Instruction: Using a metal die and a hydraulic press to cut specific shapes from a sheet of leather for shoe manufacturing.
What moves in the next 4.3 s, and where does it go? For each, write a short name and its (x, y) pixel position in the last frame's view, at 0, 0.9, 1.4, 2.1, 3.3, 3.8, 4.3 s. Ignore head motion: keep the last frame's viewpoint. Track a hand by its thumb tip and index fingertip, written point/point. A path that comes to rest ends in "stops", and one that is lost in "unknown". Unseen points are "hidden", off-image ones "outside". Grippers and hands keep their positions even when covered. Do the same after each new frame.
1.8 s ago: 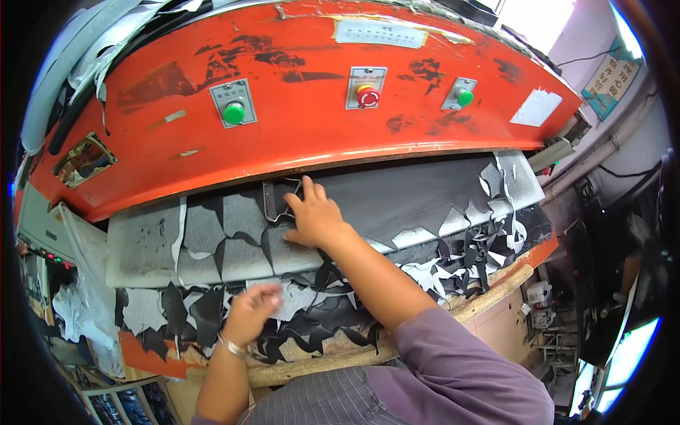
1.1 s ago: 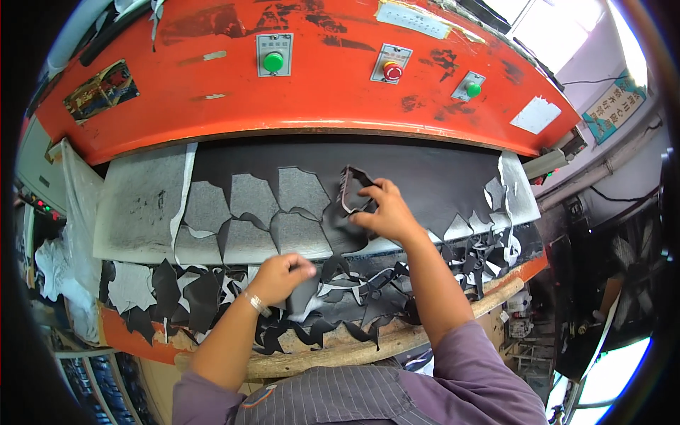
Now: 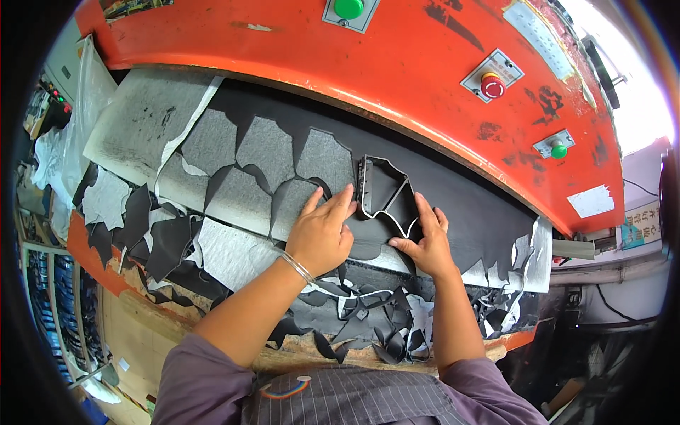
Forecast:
metal cutting die: (386, 194) hidden hidden (382, 181) (431, 198) (434, 214) hidden
sliding press table with wooden handle: (292, 308) (292, 308) (325, 295) (348, 310) stops
right hand: (390, 246)/(417, 195) (526, 263)/(547, 251) (338, 374)/(342, 356) (380, 221)/(393, 184) (438, 236)/(454, 197) (498, 232)/(516, 209) (507, 288)/(517, 281)

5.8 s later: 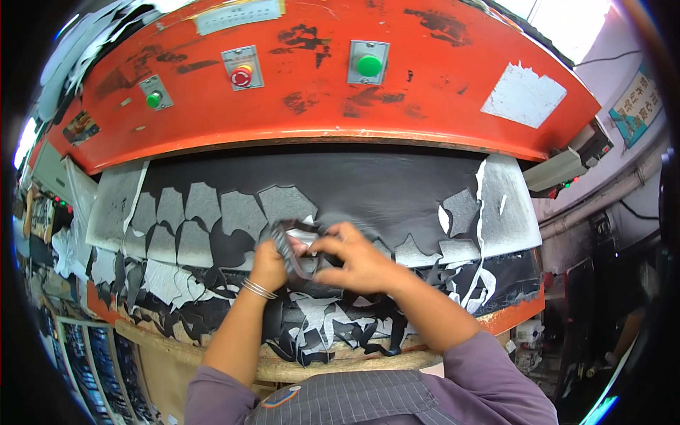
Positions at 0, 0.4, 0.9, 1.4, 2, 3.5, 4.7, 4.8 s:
metal cutting die: (297, 246) (333, 193) (350, 197) (337, 210) hidden (411, 185) (403, 185) (403, 185)
sliding press table with wooden handle: (313, 324) (313, 324) (313, 324) (313, 324) (305, 313) (326, 323) stops
cut leather piece, grey backing: (301, 242) (307, 331) (302, 325) stops
cut leather piece, grey backing: hidden hidden hidden hidden hidden (371, 246) (360, 310) (360, 310)
left hand: (306, 251)/(300, 246) (303, 336)/(292, 290) (334, 236)/(313, 199) (208, 178)/(208, 167) (281, 359)/(278, 354) (373, 270)/(368, 268) (340, 199)/(334, 190) (244, 166)/(248, 169)
right hand: (320, 275)/(315, 244) (355, 215)/(352, 184) (379, 222)/(381, 183) (387, 185)/(410, 144) (337, 382)/(342, 365) (415, 221)/(412, 189) (427, 205)/(441, 165) (429, 194)/(449, 155)

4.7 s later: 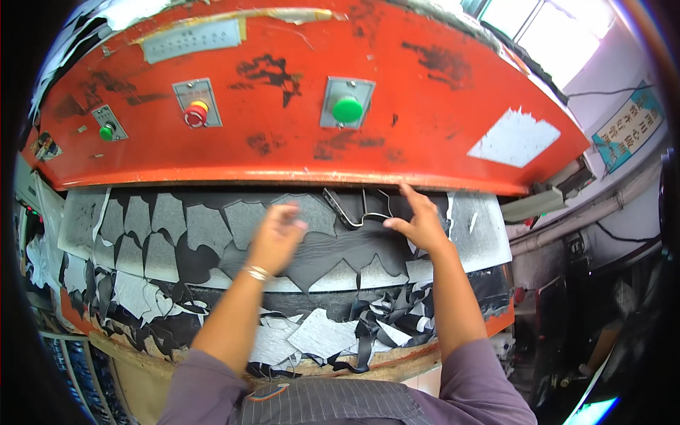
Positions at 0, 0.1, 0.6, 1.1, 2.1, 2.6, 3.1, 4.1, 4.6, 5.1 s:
metal cutting die: (359, 206) (359, 206) hidden hidden (361, 242) (417, 189) (407, 194) (412, 210) hidden hidden
sliding press table with wooden handle: (292, 340) (292, 340) (292, 340) (305, 321) (317, 331) (317, 331) (317, 331) (317, 331) (317, 331) (307, 321)
left hand: (299, 220)/(293, 211) (204, 190)/(209, 191) (216, 309)/(213, 312) (328, 384)/(321, 376) (348, 234)/(350, 217) (393, 335)/(401, 297) (394, 240)/(384, 220) (245, 194)/(215, 175) (115, 238)/(106, 218) (391, 333)/(381, 306)
right hand: (388, 225)/(403, 185) (388, 219)/(410, 178) (357, 324)/(368, 300) (364, 377)/(365, 363) (376, 274)/(373, 240) (414, 181)/(426, 196) (418, 218)/(432, 178) (412, 218)/(428, 181) (363, 292)/(386, 275) (396, 374)/(403, 360)

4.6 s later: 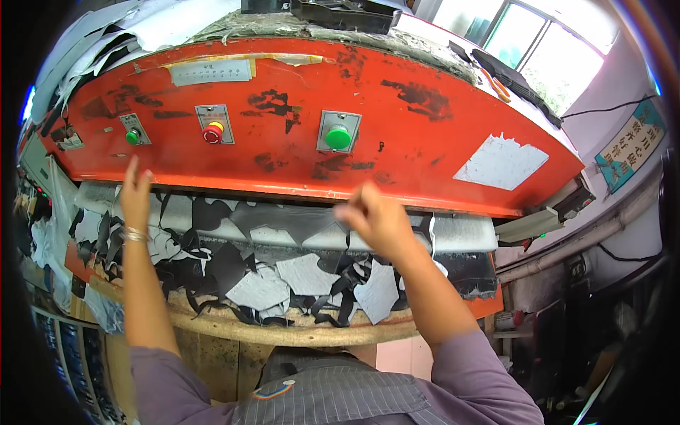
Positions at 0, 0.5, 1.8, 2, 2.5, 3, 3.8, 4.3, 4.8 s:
metal cutting die: hidden hidden (383, 282) (418, 288) (399, 294) hidden hidden hidden hidden
sliding press table with wooden handle: (287, 297) (295, 291) (228, 289) stops
stack of cut leather pieces: hidden hidden (372, 287) (303, 285) (273, 291) (257, 283) (100, 240) (90, 238) (82, 236)
left hand: (148, 172)/(142, 159) (372, 296)/(364, 269) (370, 288)/(370, 281) (301, 295)/(292, 290) (263, 296)/(239, 283) (237, 289)/(224, 282) (97, 245)/(89, 245) (84, 246)/(72, 226) (81, 249)/(67, 246)
right hand: (340, 214)/(360, 207) (378, 344)/(384, 327) (413, 300)/(403, 271) (426, 298)/(423, 270) (405, 199)/(416, 172) (411, 195)/(425, 166) (403, 215)/(404, 211) (342, 231)/(344, 227) (493, 363)/(492, 365)

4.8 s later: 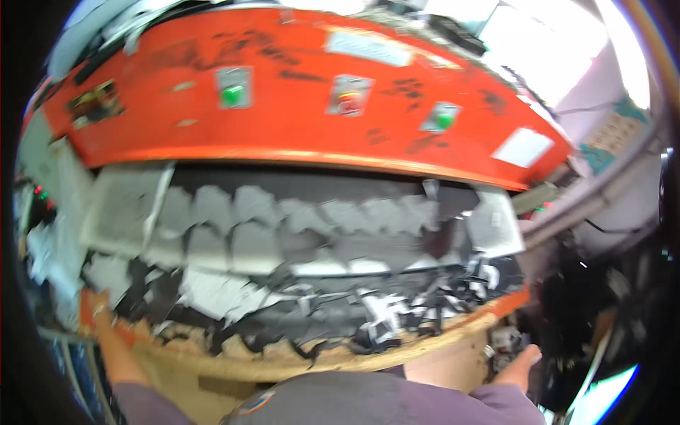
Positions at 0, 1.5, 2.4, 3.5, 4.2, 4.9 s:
stack of cut leather pieces: (106, 274) (161, 276) (174, 283) (252, 405) outside outside
left hand: (107, 289)/(89, 288) (155, 297)/(146, 276) (168, 295)/(157, 287) (245, 409)/(241, 388) outside outside
right hand: (534, 348)/(533, 349) (246, 308)/(246, 296) (252, 298)/(259, 288) (283, 402)/(260, 406) (313, 391)/(285, 383) (319, 373)/(297, 368)

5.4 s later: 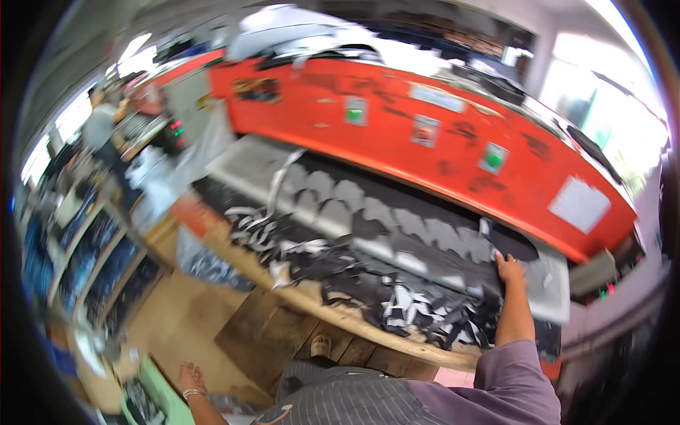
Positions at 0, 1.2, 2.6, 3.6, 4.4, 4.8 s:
metal cutting die: hidden hidden hidden hidden (334, 161) (318, 151)
black leather sheet: (398, 212) (430, 224) (446, 237) (424, 230) stops
left hand: (180, 361)/(185, 360) (322, 130)/(316, 137) (365, 244)/(363, 234) (394, 213)/(395, 200) (294, 161)/(288, 160) (295, 157)/(301, 141)
right hand: (498, 259)/(510, 255) (510, 299)/(512, 307) (541, 282)/(544, 288) (490, 364)/(517, 346) (336, 184)/(333, 162) (326, 166)/(320, 150)

